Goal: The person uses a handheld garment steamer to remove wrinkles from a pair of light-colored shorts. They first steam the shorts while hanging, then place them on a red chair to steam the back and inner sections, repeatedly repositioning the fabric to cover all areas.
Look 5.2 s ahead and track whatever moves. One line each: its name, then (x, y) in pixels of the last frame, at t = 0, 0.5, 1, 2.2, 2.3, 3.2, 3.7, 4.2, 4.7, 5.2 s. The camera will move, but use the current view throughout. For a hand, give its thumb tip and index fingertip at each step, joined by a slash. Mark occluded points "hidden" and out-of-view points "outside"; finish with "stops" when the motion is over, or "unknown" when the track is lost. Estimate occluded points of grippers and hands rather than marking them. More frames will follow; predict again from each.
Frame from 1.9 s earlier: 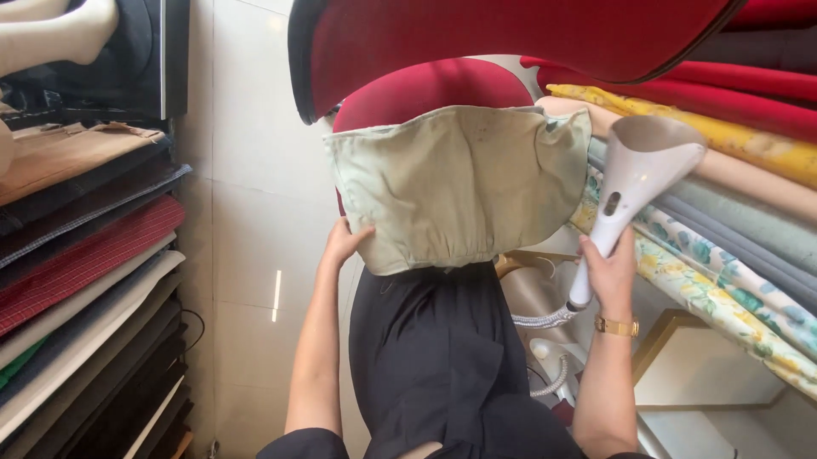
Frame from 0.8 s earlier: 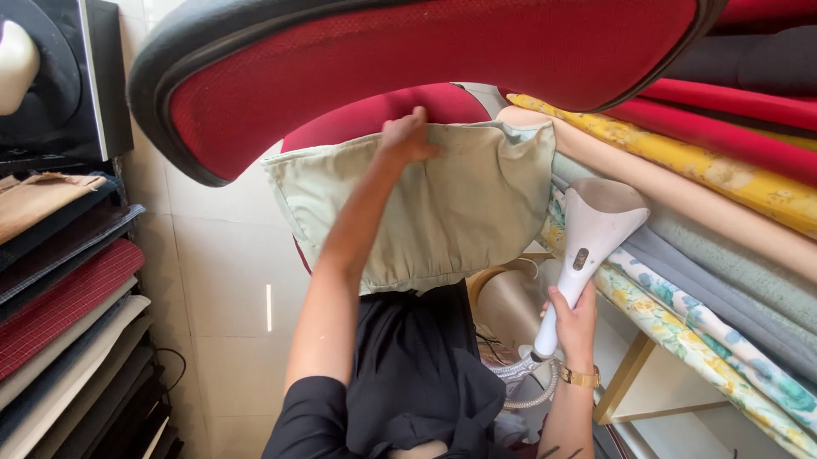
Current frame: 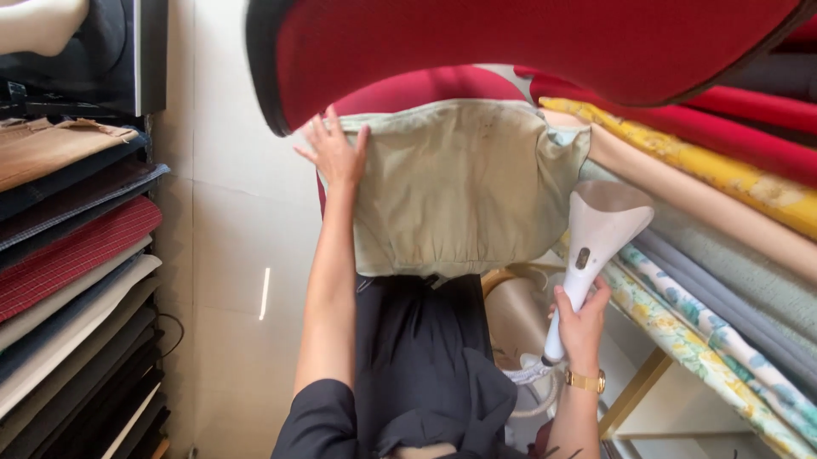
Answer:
pale green shorts: (447, 189) (438, 190) (441, 185) (421, 201) (418, 199) (430, 184) (431, 188) (424, 198) stops
white handheld garment steamer head: (590, 246) (561, 224) (578, 222) (398, 136) (406, 136) (366, 179) (364, 179) (386, 161) (408, 152) (457, 126)
left hand: (366, 128)/(329, 107) (367, 134)/(364, 127) (372, 88)/(355, 95) (310, 155)/(312, 156) (308, 158)/(310, 159) (369, 235)/(364, 221) (335, 192)/(310, 162) (313, 143)/(317, 150) (311, 155)/(314, 162) (324, 177)/(300, 182)
right hand: (555, 289)/(593, 279) (527, 274)/(566, 257) (549, 266)/(585, 251) (396, 151)/(419, 155) (405, 152)/(432, 157) (369, 203)/(396, 206) (367, 203)/(391, 204) (386, 187)/(408, 188) (407, 171)/(439, 173) (457, 154)/(479, 161)

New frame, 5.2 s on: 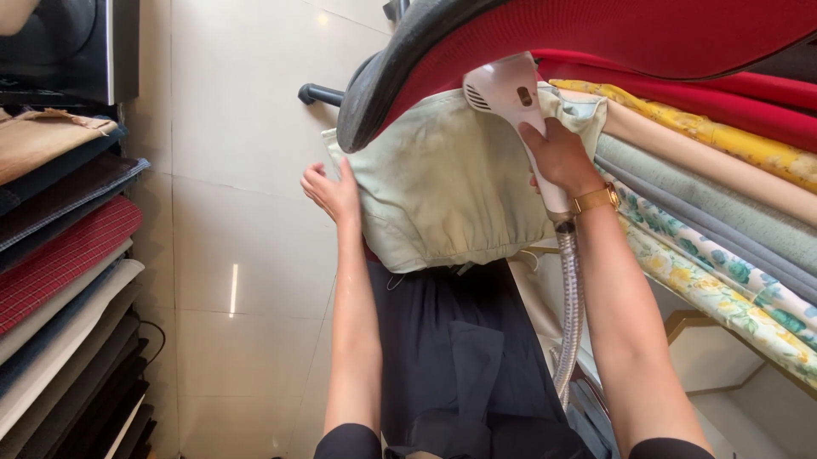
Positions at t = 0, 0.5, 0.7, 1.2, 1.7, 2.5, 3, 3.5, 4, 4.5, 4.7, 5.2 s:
white handheld garment steamer head: (514, 98) (479, 116) (549, 96) (548, 134) (495, 136) (475, 131) (555, 112) (427, 132) (515, 97) (486, 137) (542, 124) (490, 138)
left hand: (346, 162)/(322, 168) (355, 177)/(345, 187) (376, 184)/(360, 191) (365, 195)/(362, 202) (346, 123)/(331, 125) (338, 128)/(335, 121) (338, 128)/(338, 135) (326, 130)/(333, 135) (329, 125)/(332, 130) (387, 155)/(378, 125) (387, 159)/(376, 126) (385, 189)/(375, 153)
right hand: (520, 127)/(532, 135) (482, 144)/(504, 144) (550, 127)/(559, 135) (556, 162)/(559, 171) (507, 165)/(518, 171) (484, 161)/(501, 164) (552, 142)/(567, 152) (439, 153)/(464, 152) (525, 120)/(543, 128) (500, 164)/(514, 162) (546, 152)/(566, 163) (503, 167)/(515, 164)

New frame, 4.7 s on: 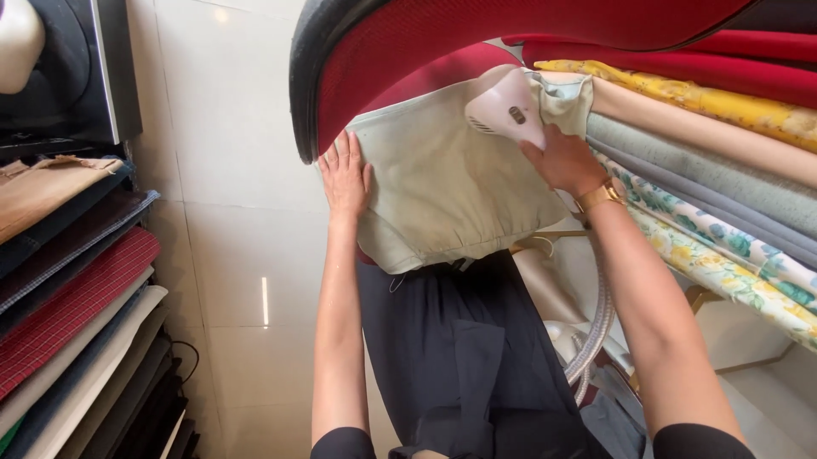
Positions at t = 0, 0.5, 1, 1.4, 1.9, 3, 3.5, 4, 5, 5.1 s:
pale green shorts: (449, 172) (447, 173) (448, 171) (454, 166) (449, 168) (440, 169) (464, 164) (449, 163) stops
white handheld garment steamer head: (511, 113) (459, 134) (481, 130) (543, 130) (502, 132) (547, 198) (530, 163) (560, 132) (562, 113) (546, 121)
left hand: (369, 164)/(353, 134) (371, 194)/(356, 160) (371, 195)/(356, 159) (367, 198)/(349, 162) (360, 183)/(353, 196) (325, 223)/(320, 237) (417, 151)/(407, 132) (397, 145)/(388, 146) (358, 190)/(354, 195) (359, 189)/(355, 193)
right hand: (516, 142)/(542, 150) (474, 162)/(490, 157) (490, 161)/(508, 158) (550, 160)/(566, 166) (510, 163)/(526, 167) (559, 236)/(560, 235) (537, 204)/(545, 201) (563, 163)/(573, 171) (567, 141)/(578, 157) (550, 154)/(565, 160)

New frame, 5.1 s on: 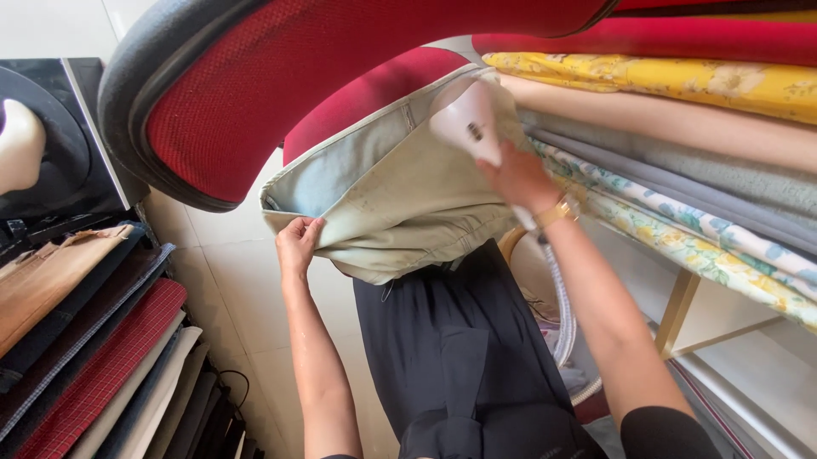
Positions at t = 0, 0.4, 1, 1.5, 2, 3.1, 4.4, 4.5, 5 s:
pale green shorts: (402, 176) (404, 175) (396, 186) (396, 179) (390, 196) (406, 211) (502, 406) (478, 367) (404, 227)
white handheld garment steamer head: (470, 128) (452, 144) (416, 174) (500, 109) (477, 181) (522, 194) (754, 257) (744, 211) (611, 194)
left hand: (320, 221)/(318, 225) (321, 226)/(319, 229) (318, 226)/(316, 228) (320, 233)/(319, 233) (440, 264)/(434, 263) (491, 288)/(486, 282) outside (327, 429)/(337, 408) (258, 175)/(260, 179)
right hand: (477, 161)/(500, 160) (465, 174)/(487, 173) (433, 206)/(454, 202) (502, 142)/(525, 149) (477, 257)/(475, 205) (510, 271)/(521, 231) (702, 321)/(724, 305) (689, 272)/(721, 253) (588, 254)/(620, 224)

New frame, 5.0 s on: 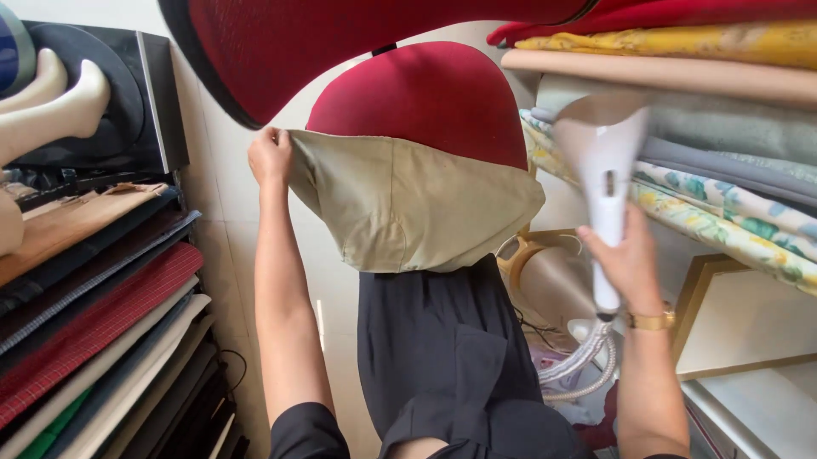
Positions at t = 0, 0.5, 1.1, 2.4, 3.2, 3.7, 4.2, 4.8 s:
pale green shorts: (411, 204) (407, 198) (407, 197) (420, 198) (533, 426) (498, 247) (460, 163) (482, 215)
white handheld garment steamer head: (605, 170) (428, 152) (480, 152) (542, 140) outside outside (628, 148) (624, 180)
left hand: (284, 133)/(285, 139) (339, 131)/(321, 113) (332, 131)/(324, 127) (335, 166)/(332, 164) outside (339, 310)/(346, 308) (373, 243)/(356, 237) (564, 364)/(582, 344)
right hand: (578, 226)/(614, 203) (429, 185)/(453, 187) (483, 182)/(505, 188) (518, 186)/(537, 171) (768, 283)/outside (761, 204)/outside (607, 231)/(626, 207) (589, 262)/(611, 209)

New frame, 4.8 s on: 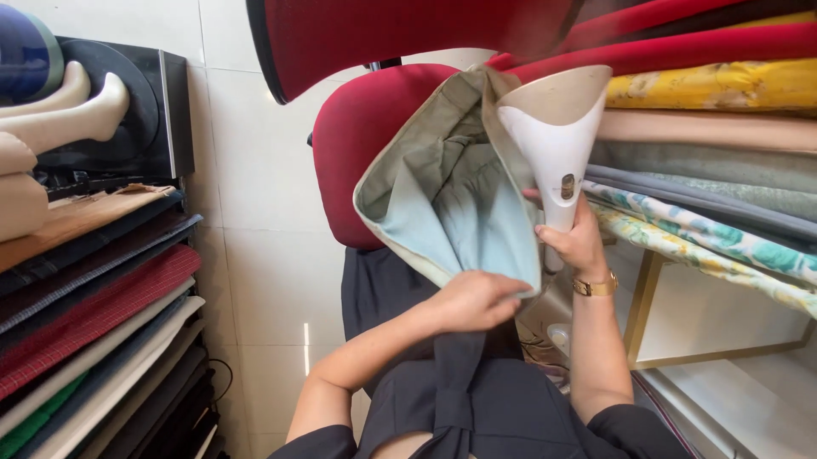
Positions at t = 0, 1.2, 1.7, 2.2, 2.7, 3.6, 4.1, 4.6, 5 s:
pale green shorts: (453, 189) (501, 279) (422, 209) (426, 207) (418, 190) (403, 182) (398, 188) (401, 184) (403, 191)
white handheld garment steamer head: (559, 162) (641, 158) (592, 163) (599, 176) (578, 179) (464, 142) (383, 151) (341, 180) (343, 166)
left hand: (514, 302)/(530, 289) (428, 339)/(440, 326) (330, 220)/(327, 209) (429, 164)/(416, 182) (444, 109)/(444, 114) (400, 227)/(387, 217) (376, 237)/(374, 238) (321, 218)/(322, 231) (317, 216)/(323, 220)
right hand: (535, 226)/(551, 185) (593, 224)/(614, 181) (560, 222)/(576, 189) (559, 231)/(572, 213) (541, 232)/(557, 213) (459, 180)/(484, 156) (392, 175)/(406, 158) (348, 201)/(365, 183) (353, 183)/(369, 167)

